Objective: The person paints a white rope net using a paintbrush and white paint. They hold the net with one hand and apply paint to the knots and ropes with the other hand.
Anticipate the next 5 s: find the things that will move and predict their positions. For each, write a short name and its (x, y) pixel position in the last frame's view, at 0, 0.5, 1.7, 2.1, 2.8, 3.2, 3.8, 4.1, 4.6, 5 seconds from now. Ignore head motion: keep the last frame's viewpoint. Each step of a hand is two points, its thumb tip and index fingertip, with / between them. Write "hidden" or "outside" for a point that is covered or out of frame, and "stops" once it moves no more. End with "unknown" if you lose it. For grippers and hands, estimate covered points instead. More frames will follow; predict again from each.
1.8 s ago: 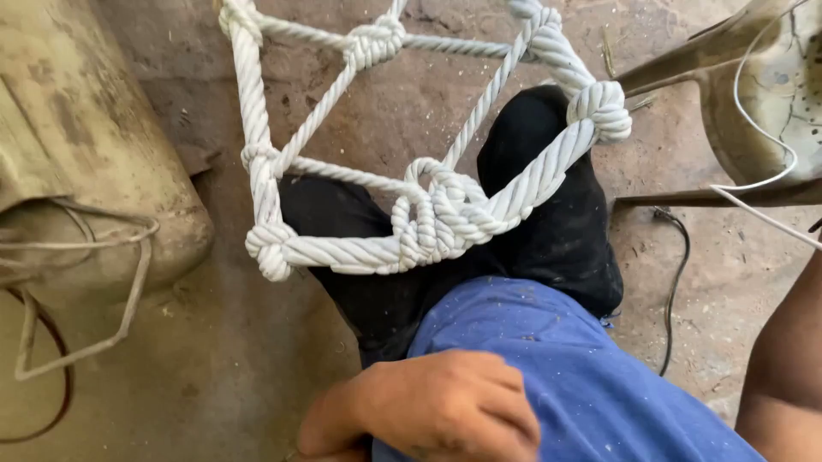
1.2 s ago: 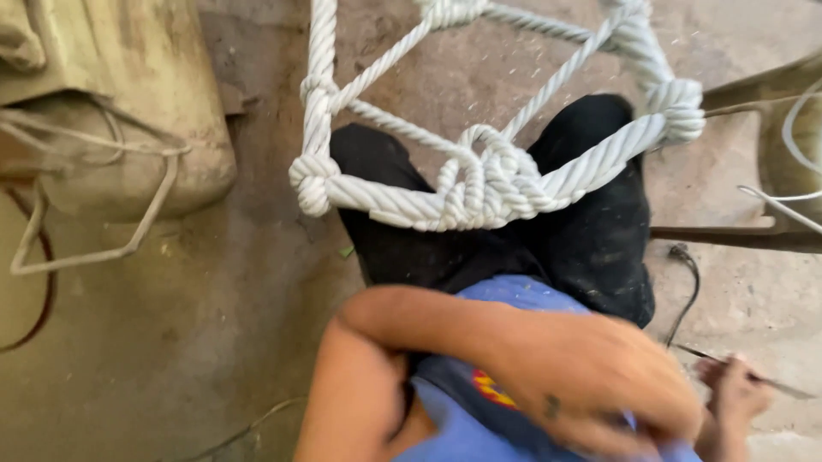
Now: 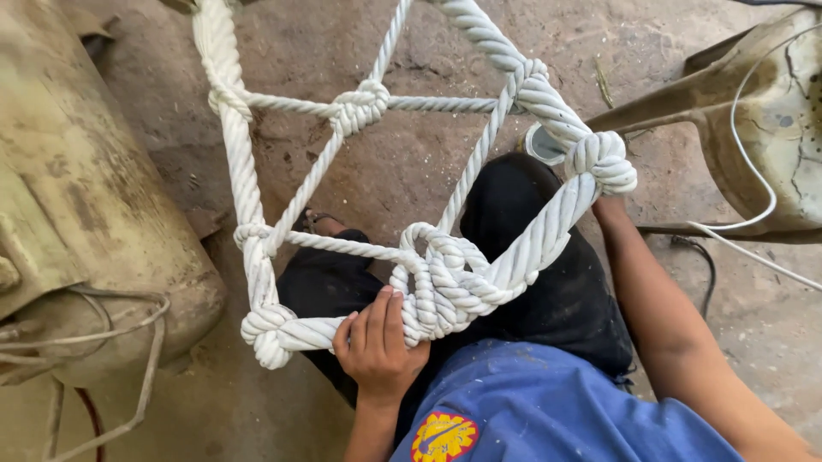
white knotted rope net: (358, 108) (360, 115) (385, 110) (387, 109) (387, 104) (390, 108) (388, 110) (387, 116) (379, 121) (378, 122)
long black paintbrush: hidden (690, 125) (469, 214) (483, 168) (483, 157) (484, 174) (464, 93) (396, 63) (370, 78) (391, 73)
left hand: (420, 318)/(397, 295) (416, 321)/(399, 300) (446, 307)/(448, 289) (452, 301)/(450, 285) (453, 299)/(451, 283) (456, 297)/(452, 284) (453, 304)/(452, 287) stops
right hand: (604, 156)/(602, 147) (695, 150)/(701, 136) (427, 208)/(419, 203) (444, 163)/(437, 161) (444, 152)/(435, 150) (446, 164)/(438, 165) (415, 116)/(416, 119) (367, 78)/(385, 80) (346, 110)/(364, 122) (354, 101)/(370, 103)

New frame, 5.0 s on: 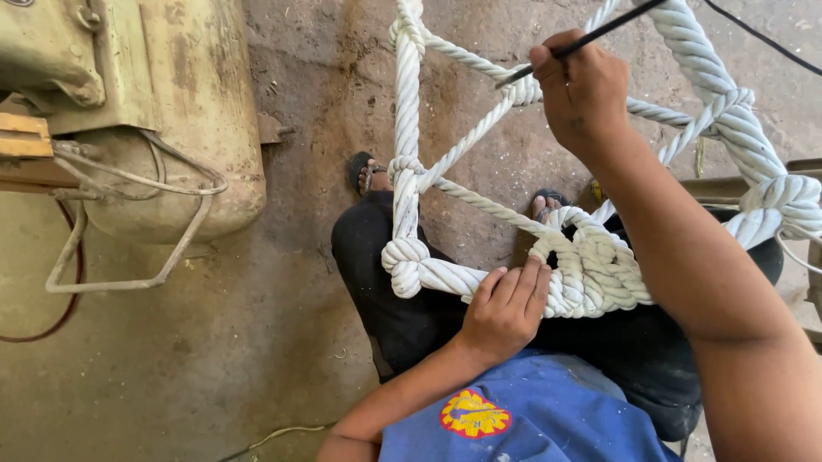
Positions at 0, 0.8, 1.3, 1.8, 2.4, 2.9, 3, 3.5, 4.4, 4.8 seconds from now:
long black paintbrush: (588, 38) (561, 77) (560, 84) (564, 91) (595, 76) (588, 95) (582, 101) (564, 101) (548, 105) (565, 109)
right hand: (537, 51)/(544, 62) (499, 111)/(505, 118) (493, 116)/(495, 127) (493, 121)/(492, 129) (508, 102)/(511, 108) (498, 121)/(499, 126) (485, 132)/(484, 137) (475, 132)/(477, 136) (466, 133)/(470, 137) (470, 142)/(474, 146)

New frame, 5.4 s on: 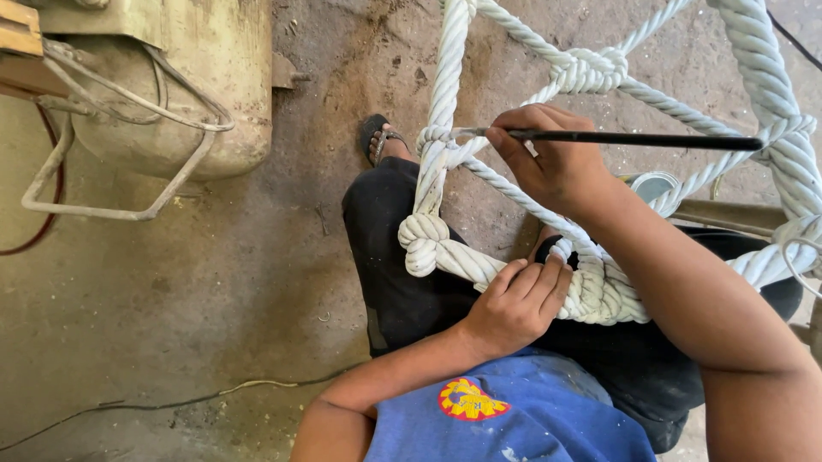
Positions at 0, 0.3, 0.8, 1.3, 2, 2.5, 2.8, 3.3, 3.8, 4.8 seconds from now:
long black paintbrush: (610, 137) (595, 157) (601, 145) (602, 158) (639, 100) (635, 59) (572, 63) (557, 73) (499, 37) (527, 55)
right hand: (489, 135)/(495, 135) (477, 168)/(480, 169) (482, 160)/(484, 160) (486, 163)/(491, 165) (532, 105)/(537, 109) (541, 89)/(540, 104) (507, 96)/(512, 112) (494, 103)/(502, 123) (468, 62)/(505, 78) (501, 78)/(511, 95)

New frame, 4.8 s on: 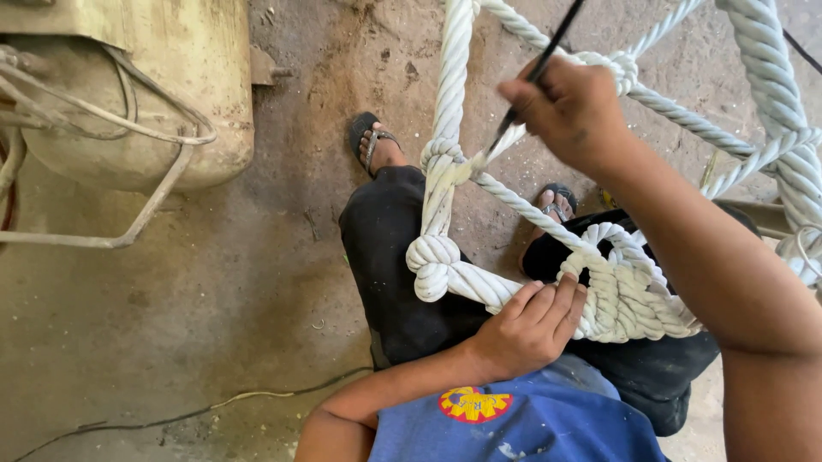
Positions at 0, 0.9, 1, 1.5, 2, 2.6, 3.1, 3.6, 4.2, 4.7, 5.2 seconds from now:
white knotted rope net: (602, 73) (609, 76) (609, 77) (606, 79) (583, 152) (597, 124) (616, 89) (615, 86) (619, 86) stops
long black paintbrush: (542, 62) (694, 115) (698, 99) (668, 111) (638, 163) (676, 88) (735, 96) (740, 89) (729, 101) (726, 101) (724, 93)
left hand: (577, 307)/(581, 290) (578, 307)/(583, 291) (579, 307)/(583, 290) (579, 312)/(584, 291) (488, 352)/(478, 332) (440, 300)/(402, 272) (445, 292)/(400, 263) (445, 292)/(400, 264) stops
right hand: (513, 87)/(523, 104) (547, 139)/(547, 138) (555, 131)/(550, 132) (558, 139)/(556, 148) (561, 122)/(558, 110) (622, 78)/(622, 65) (642, 78)/(629, 77) (640, 77)/(625, 73) (638, 80)/(620, 79) (634, 83)/(621, 84) (627, 91)/(607, 95)

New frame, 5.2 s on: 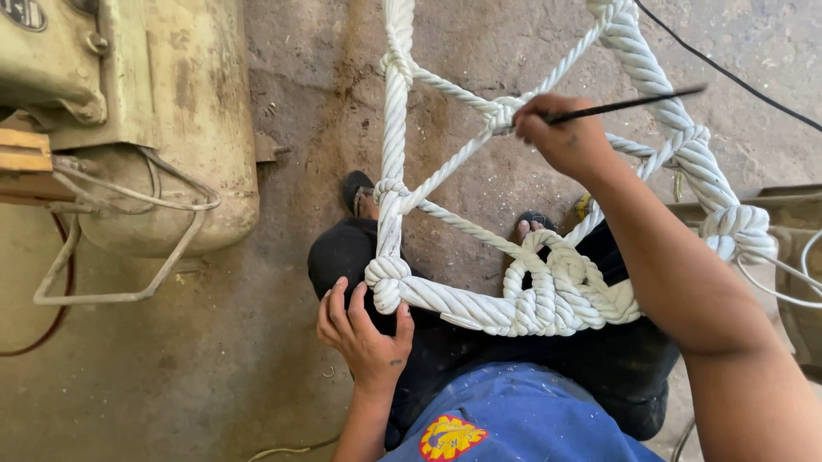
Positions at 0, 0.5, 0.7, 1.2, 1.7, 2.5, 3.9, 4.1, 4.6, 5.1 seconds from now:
white knotted rope net: (514, 114) (513, 115) (507, 113) (496, 114) (493, 114) (501, 111) (519, 115) (526, 111) (516, 110) (505, 105)
long black paintbrush: (601, 109) (588, 108) (595, 106) (574, 78) (582, 78) (580, 92) (570, 295) (753, 417) (710, 359) hidden
left hand: (402, 305)/(363, 288) (403, 304)/(364, 286) (403, 303)/(364, 286) (404, 303)/(363, 284) (407, 303)/(364, 282) (408, 304)/(365, 283) (408, 304)/(364, 283) (418, 310)/(355, 274) (383, 300)/(325, 253) (379, 299)/(321, 255)
right hand: (526, 119)/(515, 125) (510, 132)/(503, 140) (515, 99)/(519, 97) (488, 115)/(500, 115) (482, 116)/(490, 119) (471, 138)/(475, 139) (464, 268)/(457, 261) (657, 399)/(629, 377) (681, 328)/(673, 318) (657, 230)/(654, 227)

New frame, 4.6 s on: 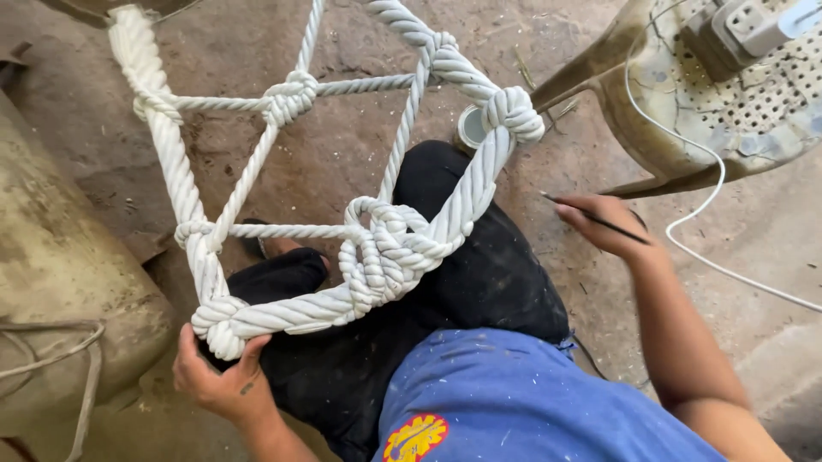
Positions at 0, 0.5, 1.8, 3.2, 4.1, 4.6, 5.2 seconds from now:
white knotted rope net: (289, 99) (286, 97) (266, 110) (223, 117) (218, 121) stops
long black paintbrush: (595, 218) hidden (518, 118) (256, 161) (122, 175) (54, 209) (112, 168)
left hand: (266, 338)/(186, 327) (264, 339)/(187, 330) (271, 330)/(195, 320) (283, 328)/(200, 311) stops
right hand: (560, 205)/(555, 199) (510, 129)/(510, 126) (529, 137)/(522, 102) (233, 149)/(259, 155) (104, 230)/(141, 216) (61, 251)/(96, 230) (91, 208)/(139, 201)

